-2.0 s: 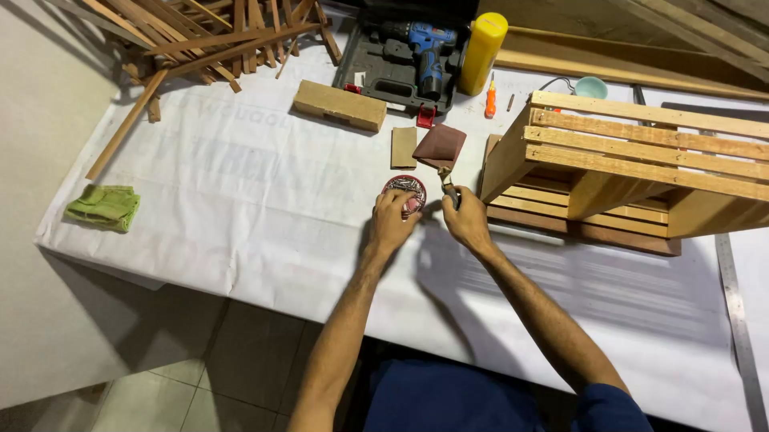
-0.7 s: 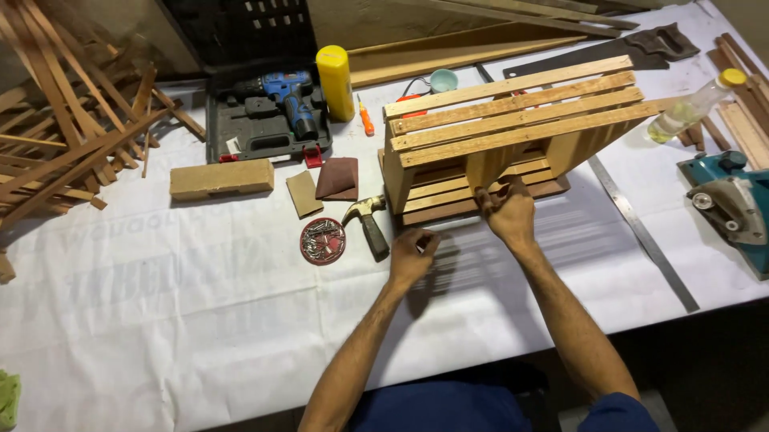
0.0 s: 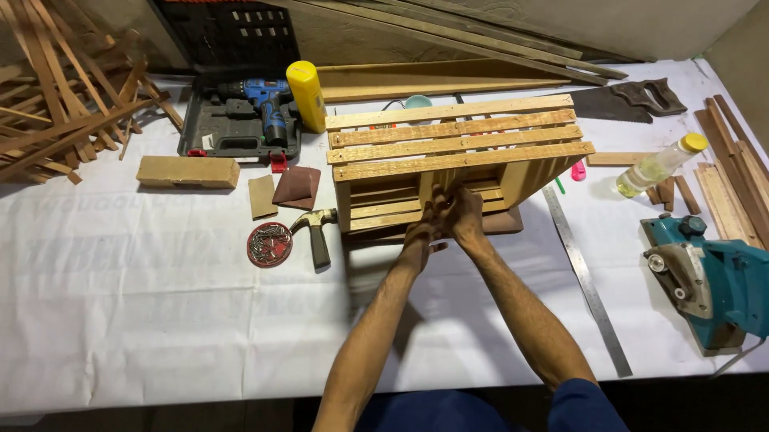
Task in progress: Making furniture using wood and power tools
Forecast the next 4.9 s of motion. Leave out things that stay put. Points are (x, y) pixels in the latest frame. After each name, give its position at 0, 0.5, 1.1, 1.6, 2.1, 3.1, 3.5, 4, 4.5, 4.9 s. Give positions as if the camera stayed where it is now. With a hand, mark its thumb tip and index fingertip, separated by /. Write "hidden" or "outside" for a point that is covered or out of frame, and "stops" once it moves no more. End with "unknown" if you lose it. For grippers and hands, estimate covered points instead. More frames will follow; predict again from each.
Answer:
slatted wooden shelf unit: (447, 162) (427, 125) (456, 132) (451, 134) (440, 136) (142, 158) (58, 191) (52, 192) (36, 200) (17, 204)
left hand: (436, 221)/(444, 212) (425, 185)/(428, 206) (440, 185)/(436, 200) (407, 214)/(390, 225) (383, 219)/(374, 201) (115, 281)/(98, 269) (50, 309)/(28, 300) (37, 304)/(16, 297) (34, 302)/(32, 303) (53, 305)/outside
right hand: (437, 188)/(445, 193) (454, 163)/(453, 177) (465, 169)/(457, 173) (493, 196)/(503, 199) (489, 194)/(491, 187) (257, 206)/(250, 198) (176, 218)/(171, 216) (155, 216)/(147, 209) (143, 217)/(128, 209) (136, 224)/(126, 202)

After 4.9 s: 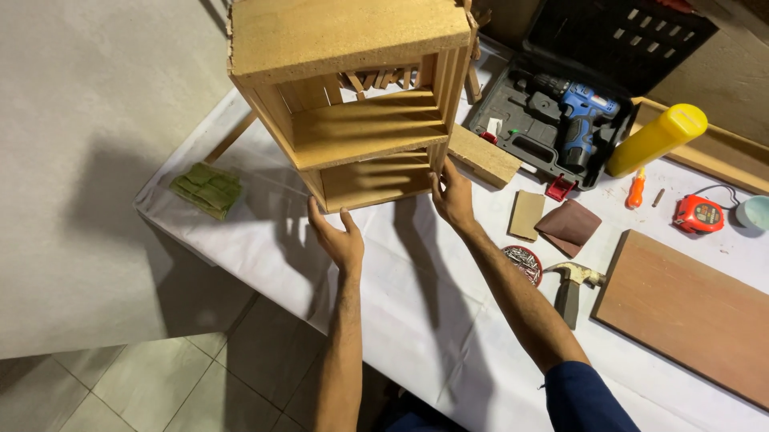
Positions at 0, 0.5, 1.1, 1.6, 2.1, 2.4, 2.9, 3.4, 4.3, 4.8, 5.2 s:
slatted wooden shelf unit: (358, 102) (438, 174) stops
red dish of nails: (520, 265) (520, 265) (531, 266) (623, 274) outside outside outside stops
claw hammer: (570, 290) (570, 290) (582, 279) (696, 298) outside outside outside outside outside outside outside
left hand: (343, 210)/(311, 197) (510, 265)/(507, 231) (538, 290)/(536, 243) (624, 296)/(629, 248) (762, 299)/outside (766, 291)/(768, 246) outside outside outside outside outside
right hand: (432, 173)/(437, 149) (531, 228)/(536, 222) (565, 283)/(592, 270) (668, 301)/(699, 298) outside outside outside outside outside outside outside

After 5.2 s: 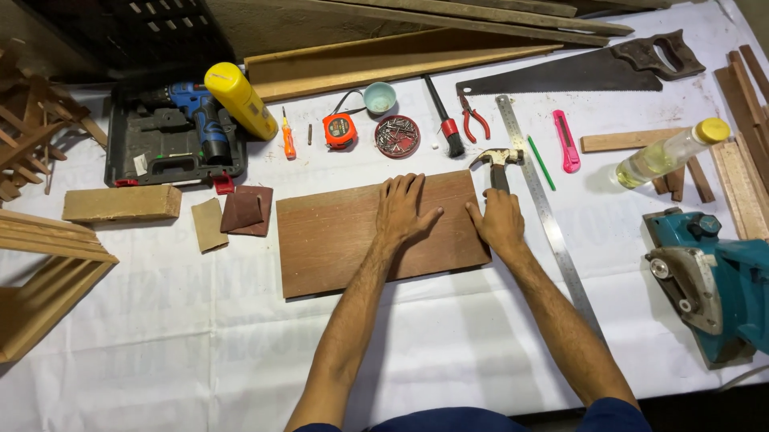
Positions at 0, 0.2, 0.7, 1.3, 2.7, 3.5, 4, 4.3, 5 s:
claw hammer: (497, 172) (482, 188) stops
short pale wood strip: hidden hidden hidden hidden hidden (729, 170) (734, 170) outside (715, 161)
left hand: (440, 211)/(419, 176) (441, 212)/(419, 175) (467, 242)/(473, 212) (515, 293)/(529, 263) outside/(768, 204) (716, 221)/(710, 207) (705, 229)/(723, 197) (763, 203)/outside (710, 182)/(764, 155)
right hand: (469, 205)/(486, 196) (466, 211)/(481, 209) (498, 252)/(510, 218) (539, 298)/(560, 256) outside (735, 206)/(740, 199) (744, 200)/(749, 199) outside outside

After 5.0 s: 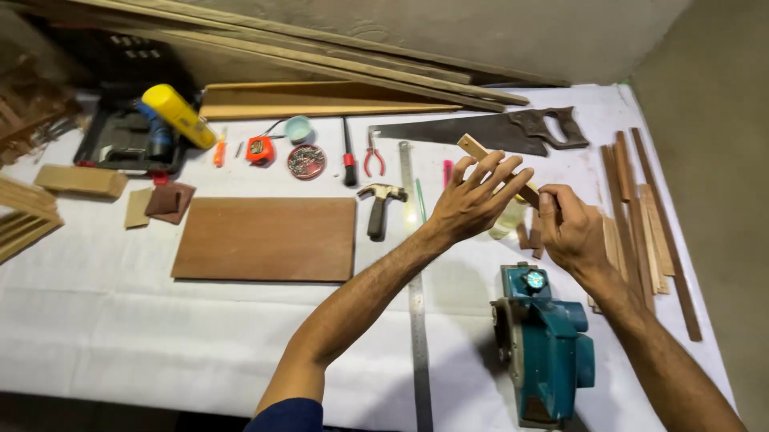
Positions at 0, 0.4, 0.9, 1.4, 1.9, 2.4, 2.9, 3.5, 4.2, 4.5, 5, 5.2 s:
short pale wood strip: (500, 172) (359, 200) (269, 220) (264, 221) (264, 223) (252, 225) (252, 225) (252, 225) (273, 235) (268, 227) (260, 221) (250, 220)
teal electric planer: (541, 346) (541, 346) (541, 346) (541, 346) (541, 346) (541, 346) (508, 307) (510, 311) (387, 261) (358, 240) (336, 229) (317, 226)
left hand: (503, 190)/(526, 169) (377, 213)/(373, 192) (285, 228)/(281, 214) (277, 225)/(278, 215) (279, 230)/(280, 215) (348, 239)/(355, 222) (459, 291)/(476, 264) (467, 298)/(478, 268) (293, 242)/(285, 217) (272, 233)/(273, 225) (243, 224)/(237, 217) (226, 219)/(226, 212)
right hand: (542, 194)/(542, 192) (389, 210)/(389, 204) (296, 229)/(297, 215) (283, 229)/(283, 213) (291, 231)/(292, 214) (371, 235)/(373, 213) (504, 288)/(532, 268) (503, 295)/(521, 272) (372, 257)/(371, 228) (342, 237)/(336, 210) (326, 223)/(319, 202) (307, 219)/(296, 199)

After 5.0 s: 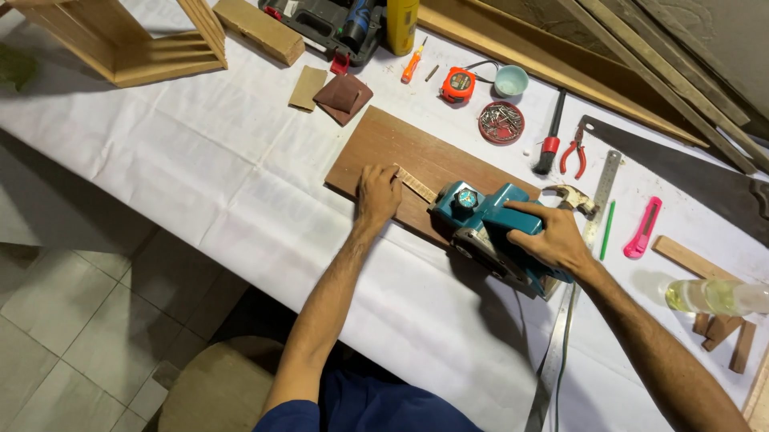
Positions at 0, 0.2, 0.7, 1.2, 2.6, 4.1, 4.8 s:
short pale wood strip: (408, 180) (404, 176) (385, 170) hidden (422, 196) (396, 173) (380, 166)
teal electric planer: (495, 234) (477, 221) (442, 204) (421, 190) (534, 261) (468, 223) (435, 198)
left hand: (399, 179)/(395, 168) (390, 169)/(391, 159) (373, 159)/(381, 150) (349, 148)/(356, 140) (413, 192)/(415, 188) (379, 164)/(379, 146) (369, 164)/(376, 149)
right hand: (514, 236)/(509, 206) (495, 221)/(488, 191) (449, 197)/(444, 168) (425, 181)/(420, 153) (548, 259)/(547, 225) (474, 217)/(475, 188) (441, 185)/(439, 160)

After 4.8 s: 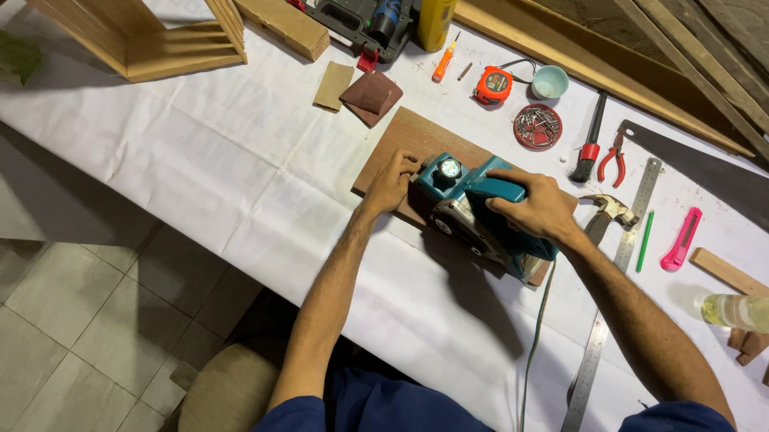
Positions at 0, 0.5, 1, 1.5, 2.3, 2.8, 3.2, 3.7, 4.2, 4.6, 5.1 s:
short pale wood strip: (415, 175) (445, 184) (466, 217) (457, 204) (430, 177) (441, 182) (450, 186) (461, 191) (456, 221) (464, 229) (535, 271)
teal electric planer: (483, 216) (520, 233) (600, 293) (556, 288) (493, 230) (472, 213) (467, 203) (535, 246) (594, 320) (569, 309) (621, 336)
left hand: (405, 175)/(413, 158) (445, 192)/(438, 178) (474, 208)/(463, 203) (436, 192)/(433, 173) (421, 177)/(426, 151) (401, 167)/(408, 144) (398, 173)/(401, 148) (460, 205)/(464, 198) (466, 225)/(474, 217) (457, 237)/(460, 226) (540, 273)/(541, 254)
right hand: (492, 204)/(488, 176) (532, 219)/(533, 190) (613, 282)/(615, 248) (564, 282)/(563, 247) (500, 217)/(500, 191) (478, 199)/(479, 173) (473, 187)/(475, 162) (546, 230)/(551, 201) (603, 307)/(611, 274) (577, 293)/(584, 261) (640, 321)/(651, 289)

